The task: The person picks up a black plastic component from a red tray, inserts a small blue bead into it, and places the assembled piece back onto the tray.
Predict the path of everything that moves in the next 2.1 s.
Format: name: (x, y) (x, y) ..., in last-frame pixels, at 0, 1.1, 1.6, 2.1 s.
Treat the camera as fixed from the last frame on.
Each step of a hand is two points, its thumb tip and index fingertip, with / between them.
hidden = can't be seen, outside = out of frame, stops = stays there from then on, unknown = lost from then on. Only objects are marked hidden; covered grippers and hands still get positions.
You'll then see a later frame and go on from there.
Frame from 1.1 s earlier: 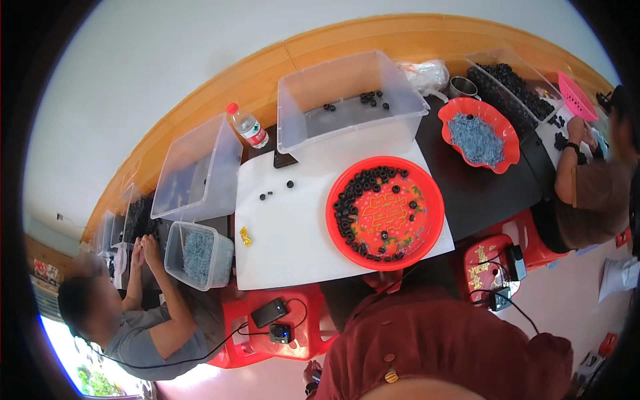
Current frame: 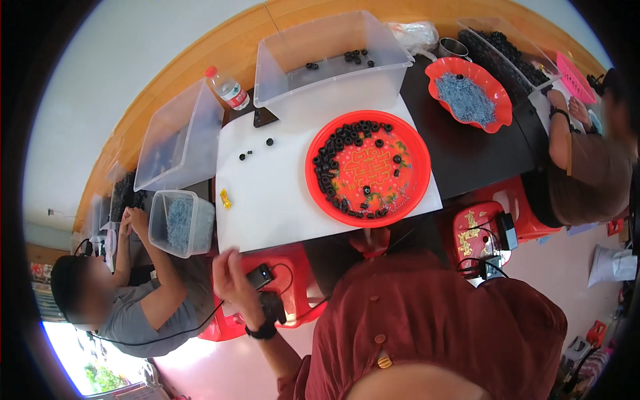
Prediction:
small round black plastic component: (367, 190) (347, 181) (362, 196) (347, 192)
left hand: (235, 255)/(235, 251) (355, 190)/(348, 180) (364, 202)/(360, 189) (342, 196)/(348, 184)
right hand: (461, 291)/(467, 297) (441, 232)/(441, 228) (369, 193)/(368, 212) (402, 165)/(399, 157)

